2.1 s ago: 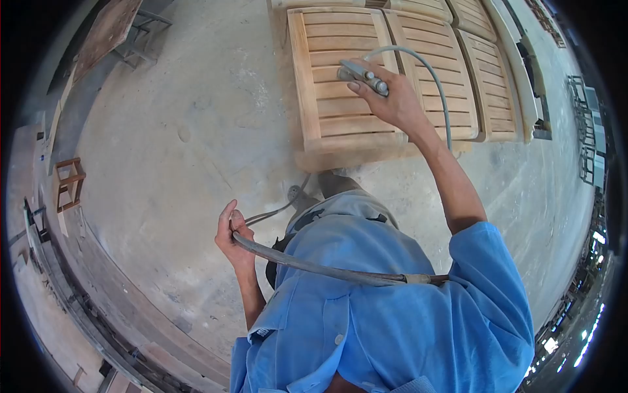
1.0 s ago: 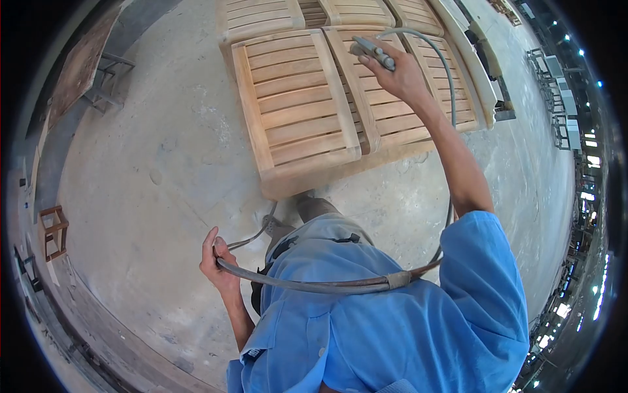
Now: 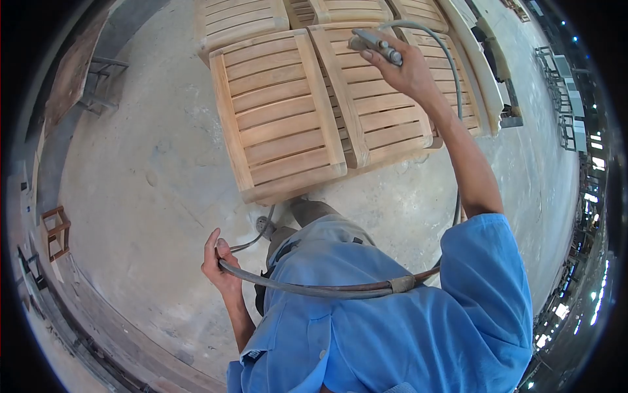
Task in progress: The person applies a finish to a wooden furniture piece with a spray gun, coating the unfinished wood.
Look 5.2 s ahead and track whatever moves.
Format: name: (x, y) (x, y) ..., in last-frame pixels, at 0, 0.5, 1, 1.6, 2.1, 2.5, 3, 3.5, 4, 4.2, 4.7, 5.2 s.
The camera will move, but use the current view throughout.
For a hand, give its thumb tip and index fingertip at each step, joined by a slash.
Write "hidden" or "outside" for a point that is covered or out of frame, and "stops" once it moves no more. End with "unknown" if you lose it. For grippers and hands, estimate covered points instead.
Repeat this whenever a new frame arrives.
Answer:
metal spray gun: (375, 45) (397, 156) (374, 215) (319, 55) (197, 81) (190, 36) (172, 25) outside outside outside outside outside
gray spray hose bundle: (329, 292) (331, 293) (273, 339) (167, 315) (124, 208) (89, 154) (93, 97) (104, 28) (120, 25) (121, 24) (126, 7) (129, 3)
left hand: (221, 239)/(216, 229) (239, 228)/(236, 217) (191, 278)/(185, 267) (98, 268)/(97, 258) (113, 152)/(115, 138) (105, 119)/(112, 99) (119, 24)/(132, 23) outside (151, 19)/(150, 24) (158, 12)/(159, 17) (166, 2)/(171, 5) outside/(170, 6)
right hand: (365, 58)/(368, 37) (392, 170)/(391, 142) (364, 230)/(372, 198) (294, 61)/(315, 59) (187, 87)/(198, 70) (174, 38)/(198, 36) (162, 23)/(178, 32) outside outside outside outside outside

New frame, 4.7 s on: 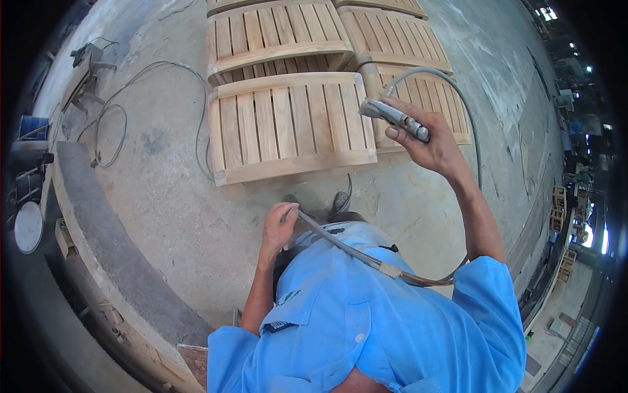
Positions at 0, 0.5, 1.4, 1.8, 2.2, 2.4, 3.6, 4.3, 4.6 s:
metal spray gun: (394, 118) (381, 131) (326, 182) (307, 180) (335, 141) (335, 175) (412, 83) (431, 91) (454, 99)
gray spray hose bundle: (353, 253) (343, 252) (327, 253) (325, 256) (323, 257) (326, 254) (327, 258) (338, 258) (377, 252)
left hand: (295, 211)/(295, 206) (285, 207)/(291, 210) (268, 217)/(281, 222) (266, 223)/(279, 227) (265, 222)/(277, 227) (266, 218)/(279, 223) (268, 213)/(278, 216) (288, 222)/(294, 225) (317, 220)/(320, 224)
right hand: (387, 132)/(384, 100) (374, 149)/(370, 115) (327, 201)/(309, 169) (308, 194)/(291, 164) (330, 158)/(321, 127) (332, 194)/(322, 160) (399, 90)/(405, 85) (425, 94)/(428, 103) (449, 102)/(447, 103)

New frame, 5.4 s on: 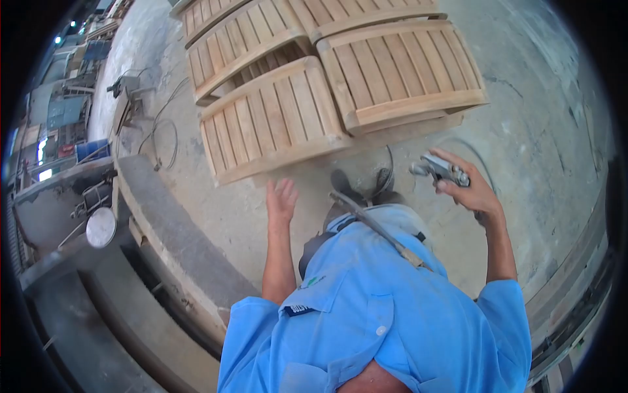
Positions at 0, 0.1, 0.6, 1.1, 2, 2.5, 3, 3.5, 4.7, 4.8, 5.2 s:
metal spray gun: (440, 170) (451, 180) (483, 237) hidden hidden hidden (149, 286) (115, 269) (249, 337) (247, 332) (246, 325)
gray spray hose bundle: (376, 229) (379, 237) (374, 247) (389, 183) hidden hidden (162, 239) (203, 264) (242, 287) (240, 284) (242, 276)
slatted wooden side table: (270, 120) (270, 120) (275, 120) (272, 178) (249, 378) (261, 350) (268, 342) stops
left hand: (267, 181)/(276, 180) (251, 176)/(263, 173) (240, 160)/(248, 155) (243, 190)/(246, 184) outside (247, 363)/(251, 363) (202, 252)/(203, 256) (257, 290)/(253, 294) (277, 304)/(278, 304) (278, 302)/(278, 302) (281, 293)/(281, 296)
right hand: (435, 191)/(428, 154) (448, 203)/(443, 164) (473, 238)/(475, 240) (458, 166)/(461, 171) (230, 381)/(232, 385) (235, 172)/(240, 166) (151, 290)/(152, 284) (113, 283)/(117, 282) (254, 339)/(252, 339) (252, 334)/(250, 335) (250, 327)/(248, 328)

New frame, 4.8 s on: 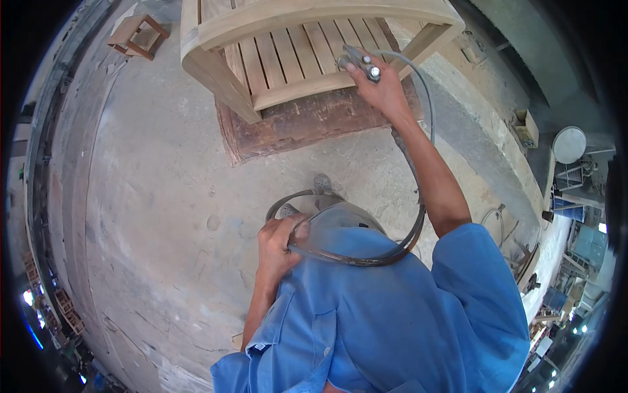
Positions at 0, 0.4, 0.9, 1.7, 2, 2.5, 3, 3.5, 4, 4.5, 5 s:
metal spray gun: (359, 63) (366, 86) (347, 27) (345, 81) (373, 92) (391, 50) (409, 92) (416, 83) (419, 99) (326, 59) (318, 68)
gray spray hose bundle: (378, 260) (371, 284) (363, 241) (368, 276) (367, 286) (372, 262) (384, 279) (383, 274) (382, 270) (384, 235) (394, 211)
left hand: (306, 222)/(305, 219) (305, 239)/(304, 232) (295, 223)/(293, 216) (301, 235)/(301, 227) (303, 235)/(306, 227) (310, 226)/(312, 219) (324, 231)/(325, 218) (319, 226)/(320, 215) (318, 221)/(319, 210) (316, 213)/(315, 204) (327, 192)/(326, 182)
right hand: (348, 67)/(352, 52) (355, 90)/(360, 74) (327, 26)/(339, 28) (332, 90)/(338, 74) (362, 97)/(369, 75) (379, 53)/(389, 40) (399, 95)/(407, 78) (405, 87)/(412, 73) (410, 99)/(417, 85) (317, 64)/(314, 48) (314, 72)/(309, 67)

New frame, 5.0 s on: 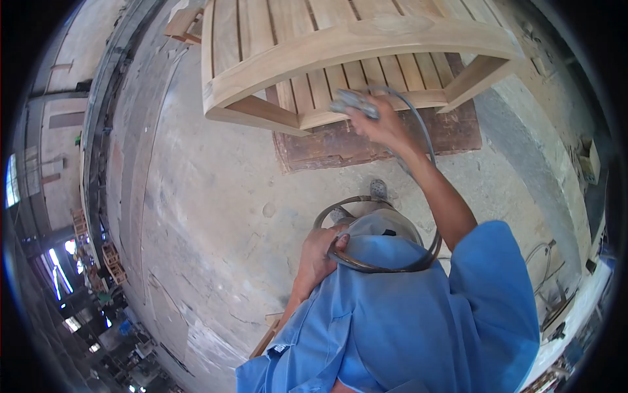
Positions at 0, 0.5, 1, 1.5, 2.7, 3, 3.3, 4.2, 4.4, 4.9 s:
metal spray gun: (354, 103) (363, 212) (460, 244) (471, 260) (398, 206) (435, 242) (409, 232) (467, 176) (483, 167) outside
gray spray hose bundle: (402, 270) (384, 313) (320, 332) (366, 340) (332, 299) (322, 301) (312, 297) (342, 259) (352, 259) (333, 232)
slatted wooden side table: (348, 54) (348, 54) (348, 54) (348, 54) (348, 54) (348, 54) (335, 34) outside outside (305, 5)
left hand: (346, 237)/(347, 227) (343, 252)/(349, 244) (277, 262)/(283, 258) (324, 283)/(332, 279) (289, 255)/(298, 230) (234, 135)/(233, 112) (223, 82)/(232, 70) (189, 3)/(207, 0) (185, 8)/(207, 6) (182, 29)/(204, 32)
right hand: (347, 110)/(346, 100) (355, 225)/(357, 169) (467, 244)/(458, 233) (469, 262)/(460, 254) (389, 209)/(397, 195) (428, 245)/(431, 234) (398, 239)/(415, 220) (454, 178)/(468, 165) (472, 166)/(492, 156) outside

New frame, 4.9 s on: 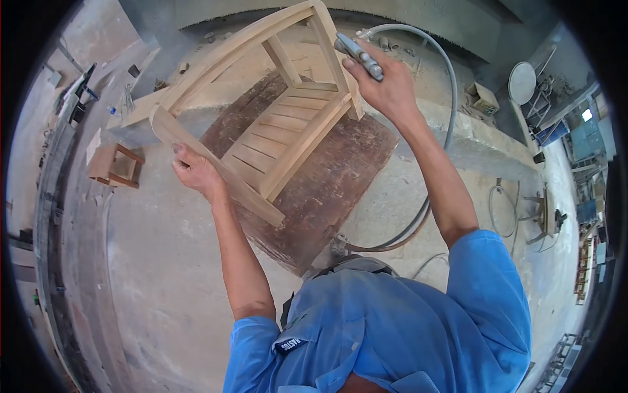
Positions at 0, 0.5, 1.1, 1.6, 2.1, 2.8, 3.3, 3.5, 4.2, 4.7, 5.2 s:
metal spray gun: (359, 56) (371, 110) (362, 79) (358, 85) (337, 181) (368, 188) (378, 179) (375, 165) (323, 208) (425, 237) (431, 249)
gray spray hose bundle: (397, 242) (404, 261) (409, 221) (418, 193) (382, 253) (362, 264) (356, 267) (346, 263) (334, 264) (358, 286) (386, 306)
slatted wooden side table: (263, 113) (267, 115) (275, 112) (275, 112) (277, 115) (262, 89) (265, 83) (265, 84) (260, 123) (287, 133) (278, 127)
worn brown turntable board: (299, 172) (299, 172) (309, 166) (317, 169) (320, 173) (320, 173) (320, 173) (320, 173) (320, 173) (303, 189) (308, 195)
left hand: (178, 145)/(190, 150) (179, 139)/(195, 147) (183, 118)/(196, 124) (188, 93)/(189, 103) (200, 77)/(204, 88) (192, 75)/(194, 87) (183, 82)/(188, 99) (192, 85)/(189, 101) (175, 95)/(182, 100) (171, 148)/(175, 139) (229, 188)/(228, 183)
right hand: (349, 62)/(357, 42) (362, 117)/(368, 102) (355, 85)/(360, 71) (355, 93)/(348, 75) (334, 192)/(329, 171) (360, 194)/(371, 177) (370, 182)/(380, 170) (370, 167)/(376, 160) (319, 215)/(321, 199) (427, 242)/(420, 238) (434, 258)/(438, 236)

